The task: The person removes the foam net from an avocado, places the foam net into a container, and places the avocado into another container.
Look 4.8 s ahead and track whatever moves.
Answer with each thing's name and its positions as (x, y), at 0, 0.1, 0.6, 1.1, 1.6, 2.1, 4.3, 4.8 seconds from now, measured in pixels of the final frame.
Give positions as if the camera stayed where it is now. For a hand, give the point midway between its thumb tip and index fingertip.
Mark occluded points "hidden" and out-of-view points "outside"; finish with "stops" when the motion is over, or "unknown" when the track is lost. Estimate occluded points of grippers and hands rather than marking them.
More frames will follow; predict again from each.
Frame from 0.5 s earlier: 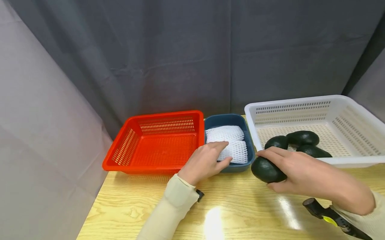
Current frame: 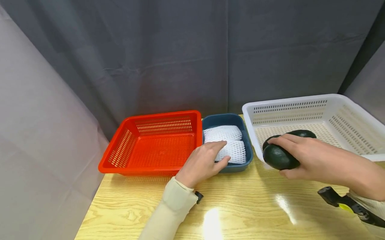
dark green avocado: (281, 156) (284, 153) (297, 145) (311, 137) (325, 133) (336, 133) (336, 143) (338, 144)
left hand: (233, 149) (233, 149) (232, 149) (232, 148) (234, 148) (253, 139) (303, 139) (308, 140)
right hand: (277, 157) (280, 155) (294, 147) (308, 140) (320, 135) (333, 135) (335, 149) (336, 149)

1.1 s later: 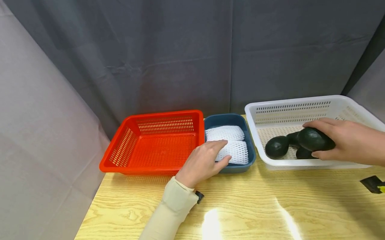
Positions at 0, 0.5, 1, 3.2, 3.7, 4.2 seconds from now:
dark green avocado: (316, 139) (331, 134) (341, 134) (341, 144) (343, 146) (350, 152)
left hand: (234, 149) (237, 149) (256, 140) (307, 140) (311, 141) (305, 135)
right hand: (311, 141) (324, 136) (337, 137) (339, 151) (339, 151) unknown

